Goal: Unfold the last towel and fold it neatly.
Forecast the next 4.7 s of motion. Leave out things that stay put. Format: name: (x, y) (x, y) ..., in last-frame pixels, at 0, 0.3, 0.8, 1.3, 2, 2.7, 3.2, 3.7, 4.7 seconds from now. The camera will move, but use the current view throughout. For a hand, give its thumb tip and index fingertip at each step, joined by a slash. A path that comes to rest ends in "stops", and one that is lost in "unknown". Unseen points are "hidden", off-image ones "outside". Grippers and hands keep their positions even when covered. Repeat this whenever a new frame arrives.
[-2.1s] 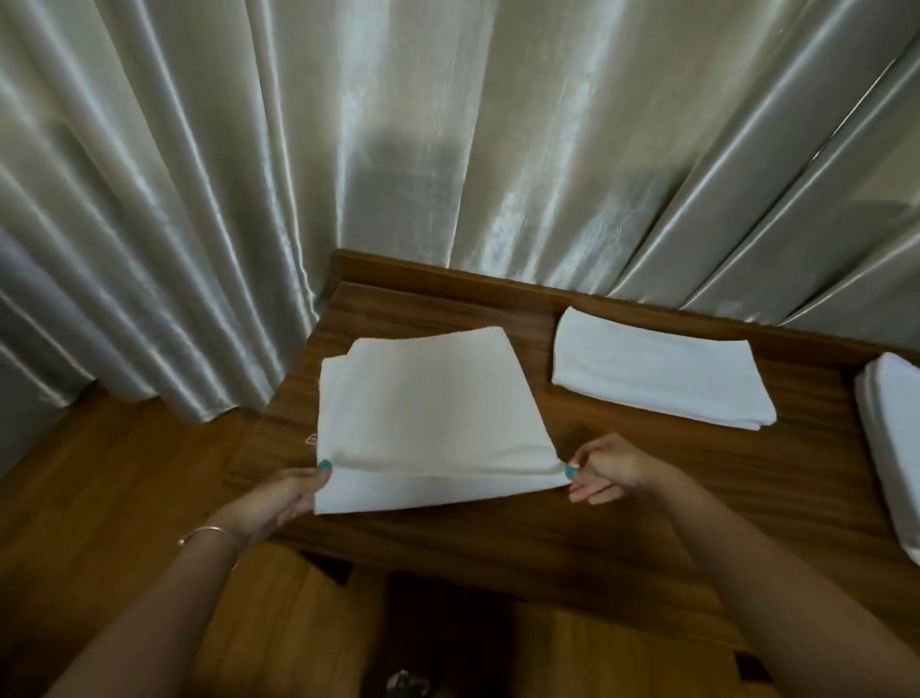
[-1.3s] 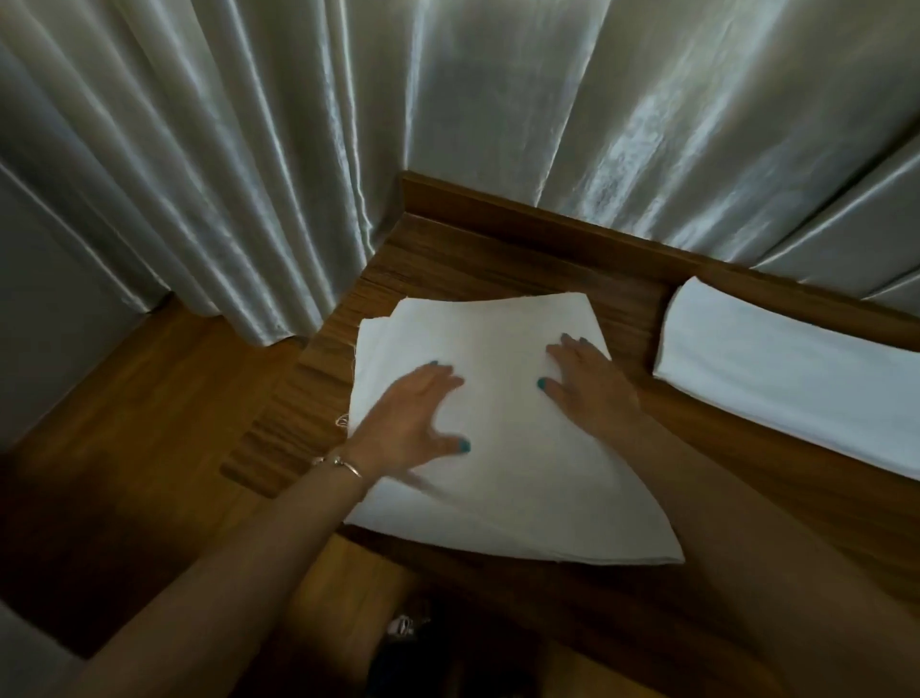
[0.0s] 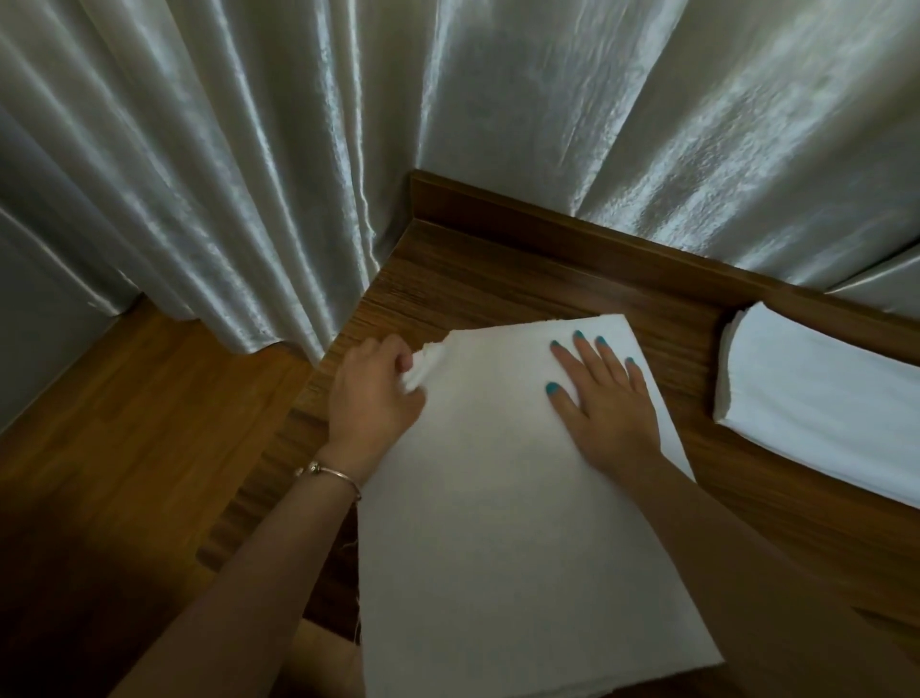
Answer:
white towel: (517, 489) (518, 484) (515, 487) (510, 484) (510, 486) (528, 488) (528, 499) (498, 535) (423, 481)
left hand: (417, 391)/(409, 375) (408, 394)/(402, 375) (417, 400)/(425, 401) (367, 369)/(364, 344) (456, 385)/(425, 335) (616, 379)/(641, 356) (635, 395)/(668, 408) (585, 353)/(619, 371) (355, 337)/(403, 340)
right hand: (557, 382)/(560, 340) (557, 381)/(561, 340) (555, 380)/(560, 339) (556, 380)/(560, 341) (571, 370)/(601, 332) (641, 436)/(676, 409) (653, 476)/(690, 482) (658, 571)/(663, 559) (326, 586)/(365, 531)

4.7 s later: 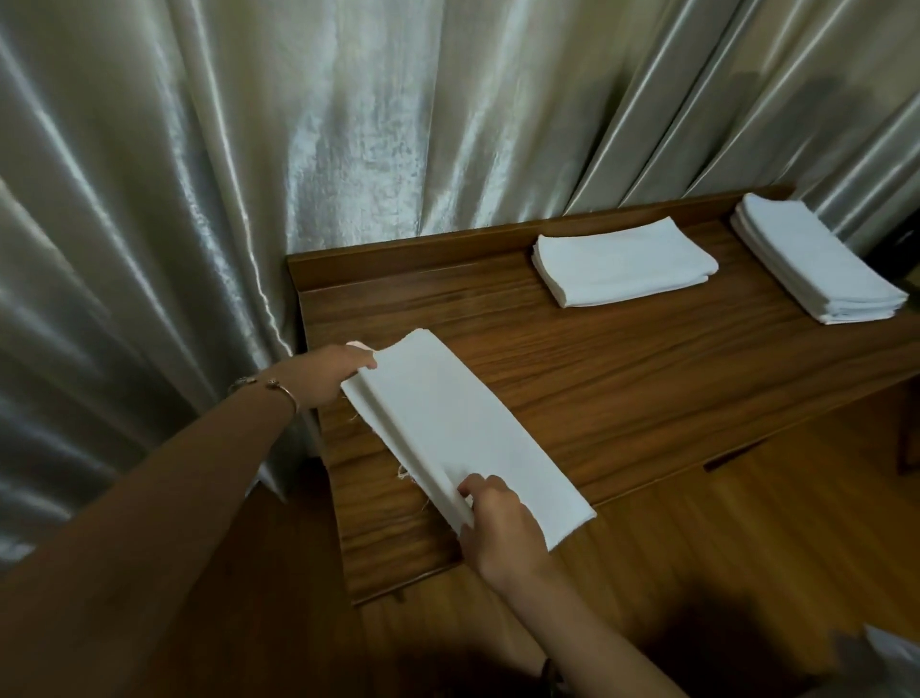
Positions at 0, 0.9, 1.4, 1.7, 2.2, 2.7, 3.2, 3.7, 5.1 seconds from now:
white towel: (460, 432) (483, 429) (516, 384) (516, 384) (530, 367) (595, 288) (645, 234) (631, 251) (643, 285)
left hand: (335, 390)/(371, 371) (491, 416)/(470, 366) (514, 361)/(473, 336) (437, 350)/(428, 333) (454, 342)/(433, 336) (513, 254)/(509, 256) (562, 213)/(562, 222) (556, 242)/(540, 224) (603, 283)/(534, 281)
right hand: (463, 517)/(458, 475) (511, 447)/(539, 402) (558, 362)/(540, 337) (569, 341)/(562, 311) (602, 339)/(597, 325) (657, 252)/(656, 251) (693, 207)/(703, 213) (669, 231)/(683, 210) (683, 260)/(714, 239)

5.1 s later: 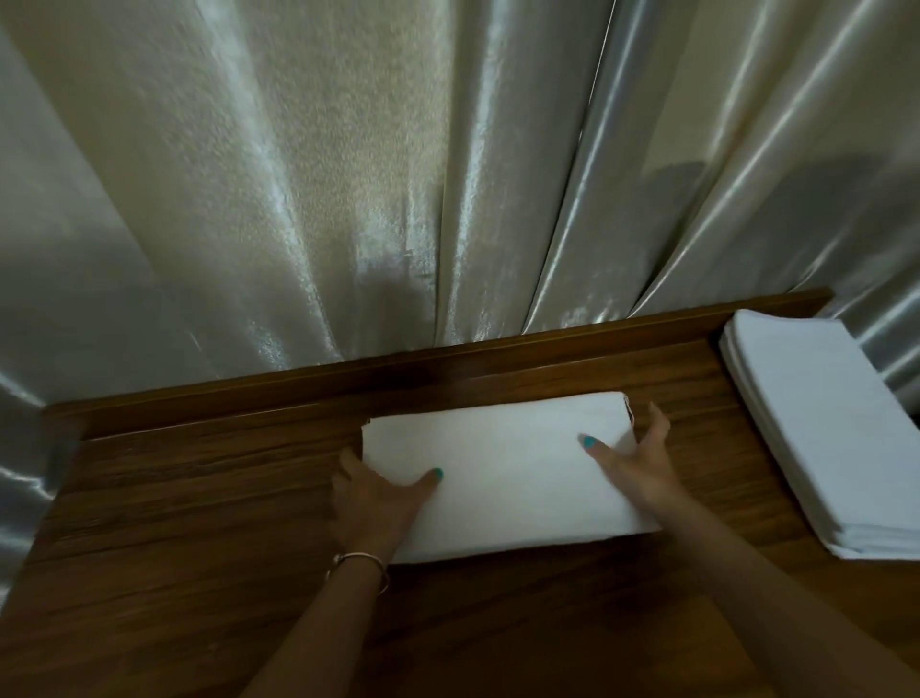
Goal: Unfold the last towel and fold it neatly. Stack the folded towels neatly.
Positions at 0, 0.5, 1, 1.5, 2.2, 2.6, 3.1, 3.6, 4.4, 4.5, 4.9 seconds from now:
white towel: (506, 475) (513, 508) (738, 421) outside (864, 425) (874, 420) (873, 421) (893, 409) (890, 405) (880, 406) (892, 413)
stack of folded white towels: (831, 432) (831, 432) (831, 432) (831, 432) (831, 432) (831, 432) (831, 432) (831, 432) outside outside outside
left hand: (440, 470)/(354, 452) (439, 481)/(426, 479) (671, 321)/(623, 317) outside/(892, 222) (824, 321)/(804, 293) (819, 309)/(811, 294) (814, 311)/(820, 310) outside/(886, 323) (875, 395)/(758, 380) (884, 396)/(770, 393) (879, 391)/(799, 405)
right hand: (582, 437)/(648, 399) (594, 493)/(625, 505) (895, 479)/(880, 474) outside outside outside outside (906, 439)/outside (918, 410)/outside (906, 413)/outside outside

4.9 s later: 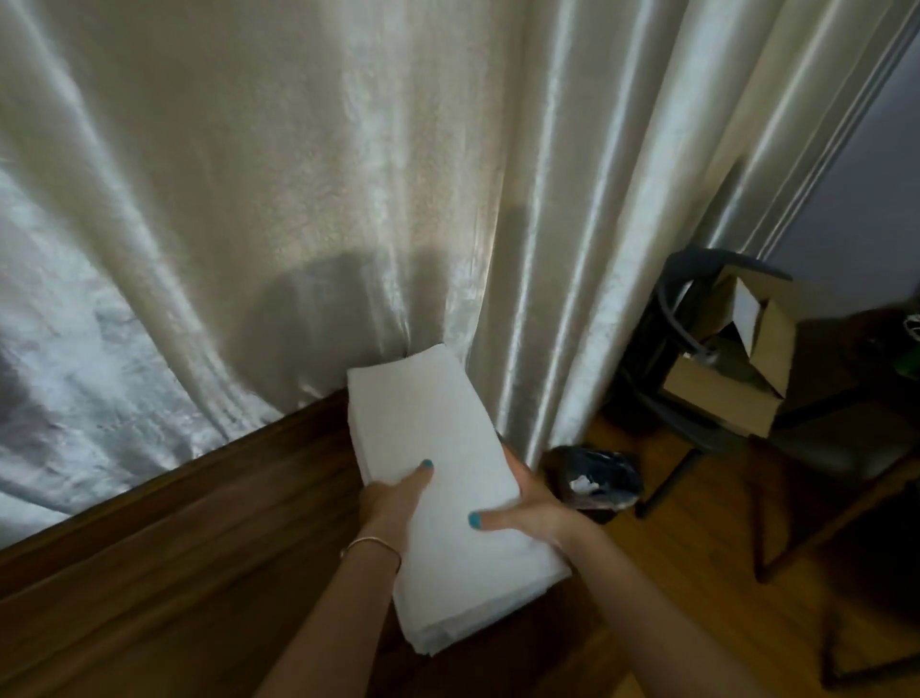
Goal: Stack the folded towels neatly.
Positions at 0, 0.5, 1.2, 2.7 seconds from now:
white towel: (443, 486) (479, 465) (483, 462) (461, 443)
stack of folded white towels: (446, 547) (496, 522) (505, 512) hidden
left hand: (439, 462)/(410, 482) (461, 456)/(446, 468) (449, 414)/(434, 436) (448, 399)/(427, 372)
right hand: (469, 527)/(482, 441) (516, 503)/(502, 424) (507, 477)/(504, 411) (461, 452)/(460, 444)

